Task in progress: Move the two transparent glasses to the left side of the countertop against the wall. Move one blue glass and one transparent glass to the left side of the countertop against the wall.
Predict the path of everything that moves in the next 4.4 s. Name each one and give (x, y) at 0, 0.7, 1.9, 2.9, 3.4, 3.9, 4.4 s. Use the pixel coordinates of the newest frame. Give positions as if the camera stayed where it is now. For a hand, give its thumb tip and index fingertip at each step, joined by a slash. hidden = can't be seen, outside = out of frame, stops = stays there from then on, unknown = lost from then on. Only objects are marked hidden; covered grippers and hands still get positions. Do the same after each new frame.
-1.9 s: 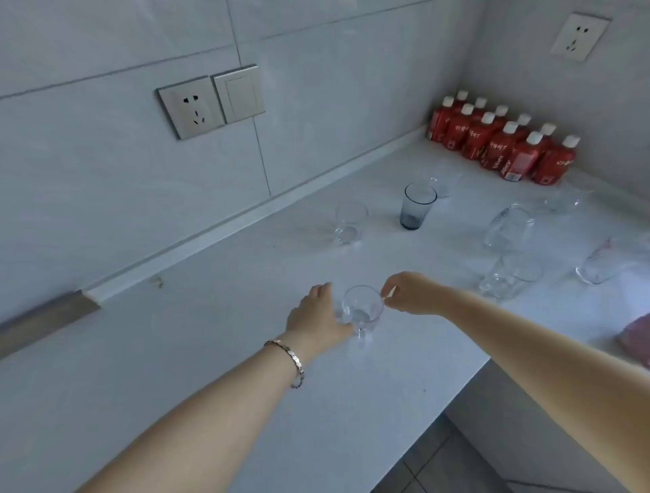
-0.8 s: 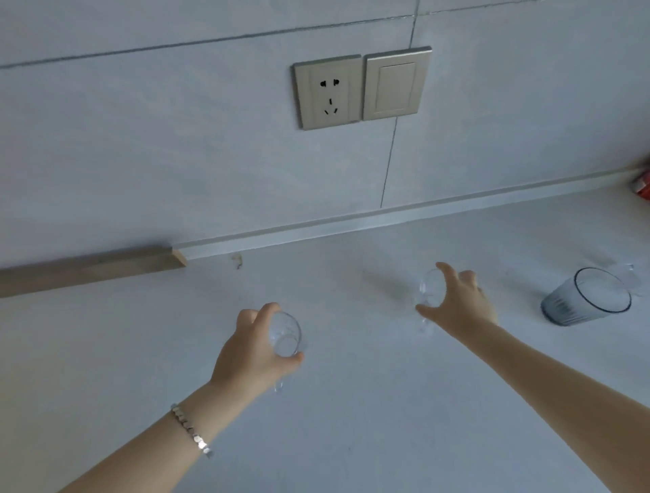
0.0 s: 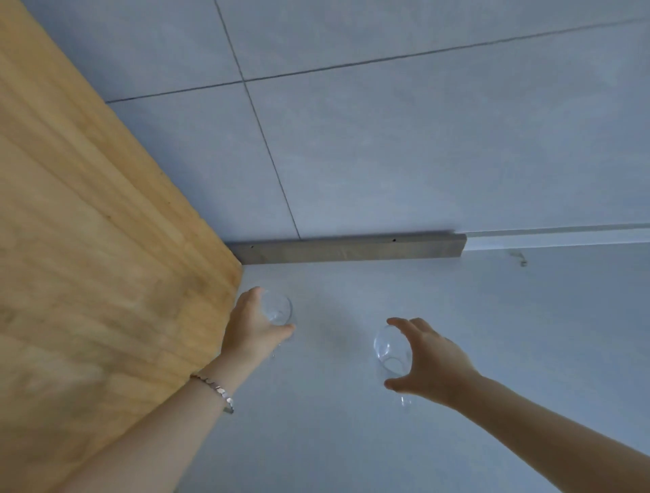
clear glass mug: (274, 310) (250, 267) hidden hidden hidden hidden (248, 273)
clear glass mug: (394, 354) (285, 265) stops
left hand: (292, 327)/(267, 294) (262, 278)/(241, 249) (497, 346)/(488, 347) outside outside outside outside
right hand: (381, 382)/(383, 314) (280, 283)/(291, 242) (614, 404)/(606, 380) outside outside outside outside

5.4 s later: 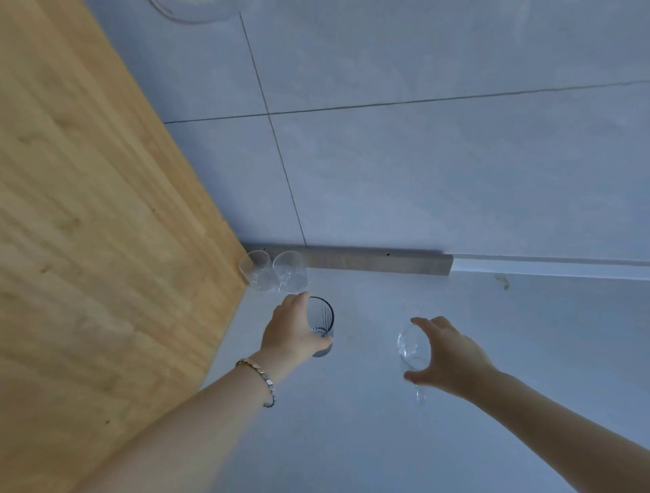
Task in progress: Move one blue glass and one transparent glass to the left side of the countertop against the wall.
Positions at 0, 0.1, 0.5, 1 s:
blue ribbed glass: (319, 324) (324, 298) (330, 267) (332, 266)
clear glass mug: (414, 350) (410, 337) (394, 321) (367, 275)
left hand: (331, 335)/(308, 291) (333, 310)/(315, 270) (336, 276)/(323, 243) (334, 275)/(325, 241)
right hand: (401, 372)/(408, 313) (395, 354)/(405, 301) (373, 328)/(391, 287) (351, 283)/(372, 253)

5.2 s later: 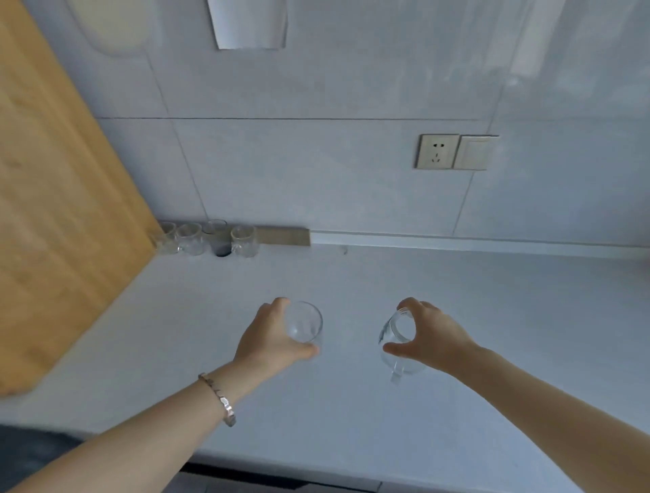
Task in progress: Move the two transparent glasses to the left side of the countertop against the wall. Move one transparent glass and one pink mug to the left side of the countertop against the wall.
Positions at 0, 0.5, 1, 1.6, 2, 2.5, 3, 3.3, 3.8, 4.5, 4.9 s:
clear glass cup with handle: (303, 323) (197, 282) (194, 267) (159, 262) (153, 264) (146, 266) stops
clear glass jar mug: (402, 342) (290, 278) (273, 243) stops
left hand: (320, 350)/(295, 305) (202, 289)/(186, 263) (202, 267)/(188, 251) (166, 264)/(153, 253) (157, 265)/(147, 260) (174, 263)/(176, 246) (353, 324)/(343, 320) (568, 414)/(570, 418) outside outside outside
right hand: (382, 345)/(395, 309) (271, 279)/(289, 260) (258, 243)/(273, 229) (256, 250)/(269, 236) (231, 277)/(239, 275) (238, 283)/(248, 283) (433, 388)/(444, 384) outside outside outside outside

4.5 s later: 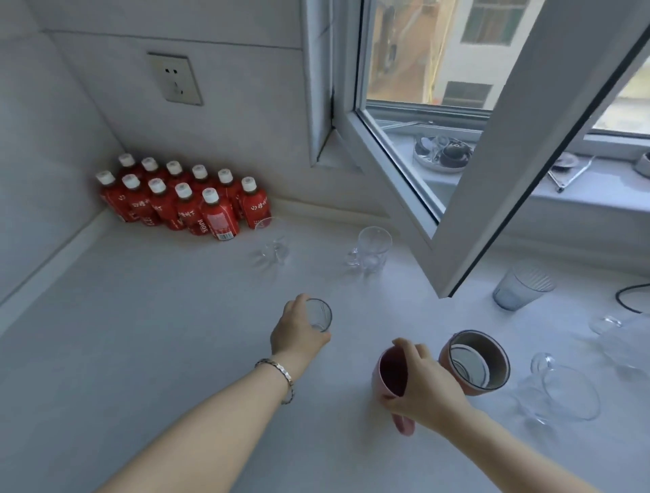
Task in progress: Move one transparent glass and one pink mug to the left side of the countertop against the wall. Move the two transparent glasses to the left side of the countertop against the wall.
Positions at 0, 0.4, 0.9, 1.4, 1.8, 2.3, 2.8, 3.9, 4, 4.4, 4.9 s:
clear glass with red print: (317, 316) (244, 478) hidden hidden hidden hidden hidden hidden hidden hidden hidden
pink mug: (393, 378) (333, 428) outside hidden hidden hidden hidden hidden hidden hidden hidden
left hand: (329, 328)/(310, 294) (279, 490)/(229, 452) unknown
right hand: (381, 393)/(392, 335) (332, 474)/(309, 387) outside unknown

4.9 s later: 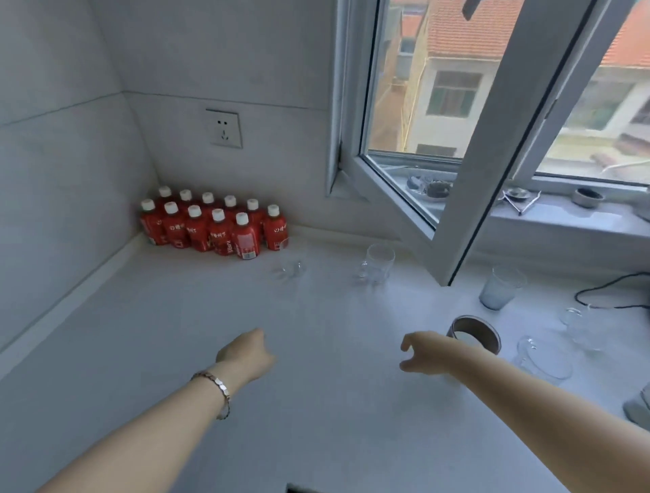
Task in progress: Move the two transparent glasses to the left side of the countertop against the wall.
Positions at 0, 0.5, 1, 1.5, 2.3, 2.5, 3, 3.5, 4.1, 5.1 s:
clear glass mug: (291, 259) (291, 259) (293, 265) (283, 286) (240, 472) outside hidden hidden hidden hidden
clear glass mug: (378, 264) (378, 264) (378, 264) (364, 285) (307, 386) outside hidden hidden hidden hidden
left hand: (271, 350)/(263, 337) (310, 261)/(284, 238) (303, 272)/(285, 246) (295, 294)/(275, 267) (276, 479)/(208, 442) outside unknown
right hand: (402, 359)/(402, 343) (362, 311)/(365, 306) (368, 260)/(403, 260) (352, 291)/(369, 266) (316, 420)/(285, 356) outside/(187, 489) unknown

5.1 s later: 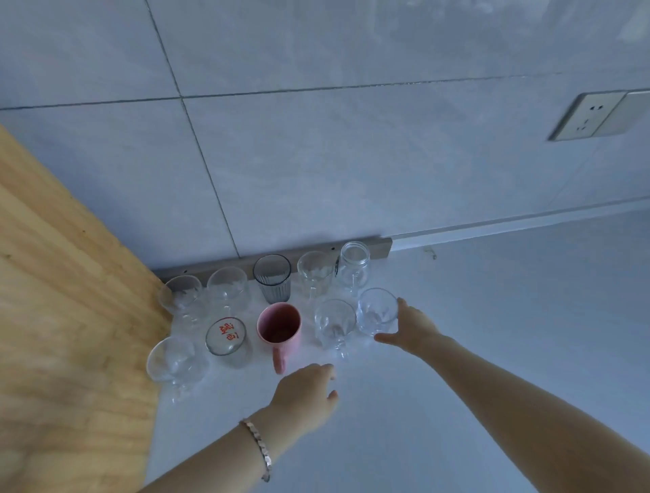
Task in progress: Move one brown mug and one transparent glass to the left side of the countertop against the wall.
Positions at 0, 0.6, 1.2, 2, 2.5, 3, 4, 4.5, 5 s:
brown-banded mug: outside outside outside outside outside outside outside outside (167, 432)
clear glass mug: hidden outside outside outside outside outside outside (383, 418) (285, 421)
left hand: (335, 384)/(335, 370) outside/(630, 433) outside outside outside outside outside outside/(216, 483) (186, 449)/(152, 399)
right hand: (375, 337)/(398, 303) outside outside outside outside outside outside/(598, 477) (396, 478)/(367, 383) (262, 466)/(288, 388)

